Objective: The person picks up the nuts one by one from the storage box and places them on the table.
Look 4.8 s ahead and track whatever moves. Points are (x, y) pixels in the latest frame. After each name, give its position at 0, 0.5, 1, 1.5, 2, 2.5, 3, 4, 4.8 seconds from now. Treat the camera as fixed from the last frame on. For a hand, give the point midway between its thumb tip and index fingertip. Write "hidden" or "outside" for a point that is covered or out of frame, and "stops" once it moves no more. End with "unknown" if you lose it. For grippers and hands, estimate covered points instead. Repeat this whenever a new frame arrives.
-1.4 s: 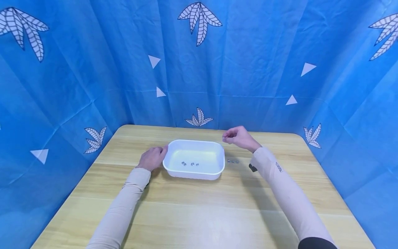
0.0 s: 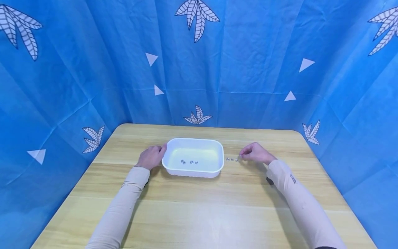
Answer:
right hand: (238, 157) (239, 161) (238, 162) (238, 162) (238, 160) (232, 143) (220, 137) (195, 139) (186, 143)

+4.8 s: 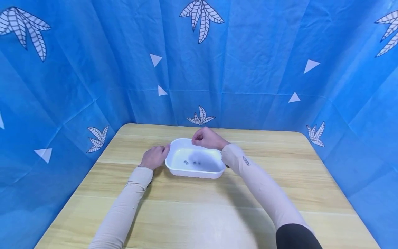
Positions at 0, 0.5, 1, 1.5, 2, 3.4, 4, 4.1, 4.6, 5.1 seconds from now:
small metal nut: (185, 161) (185, 161) (185, 161) (185, 161) (184, 161) (184, 159) (185, 156) (184, 156) (182, 153) (182, 150)
right hand: (189, 143) (185, 148) (184, 152) (184, 161) (180, 163) (184, 161) (184, 159) (182, 157) (180, 156) (179, 152)

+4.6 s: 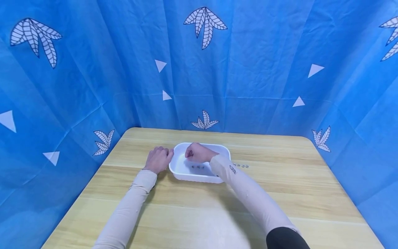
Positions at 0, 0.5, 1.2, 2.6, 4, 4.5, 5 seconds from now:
small metal nut: (186, 157) (185, 154) (188, 150) (205, 145) (240, 150) (248, 159) (251, 165)
right hand: (184, 159) (183, 156) (185, 150) (202, 145) (238, 150) (245, 158) (249, 166)

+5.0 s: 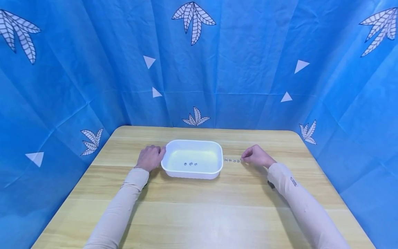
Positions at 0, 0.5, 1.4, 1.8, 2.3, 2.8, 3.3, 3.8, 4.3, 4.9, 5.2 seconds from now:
right hand: (240, 161) (240, 162) (240, 161) (238, 152) (228, 143) (220, 140) (201, 142) (190, 145) (186, 146) (182, 146) (180, 148)

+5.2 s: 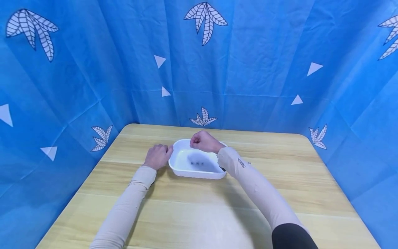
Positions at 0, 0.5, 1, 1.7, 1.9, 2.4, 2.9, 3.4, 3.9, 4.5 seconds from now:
small metal nut: (192, 163) (192, 163) (192, 163) (192, 162) (191, 161) (188, 156) (186, 153) (186, 151) (186, 149) (189, 147)
right hand: (188, 147) (188, 156) (189, 165) (189, 161) (188, 161) (187, 158) (184, 155) (183, 151) (184, 149) (186, 147)

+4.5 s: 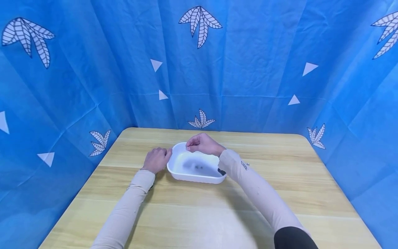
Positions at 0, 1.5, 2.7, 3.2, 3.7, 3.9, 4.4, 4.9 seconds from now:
small metal nut: (187, 149) (218, 146) (233, 165) stops
right hand: (184, 150) (215, 145) (231, 167) (232, 169) (231, 168) (231, 168) (233, 157) (223, 144)

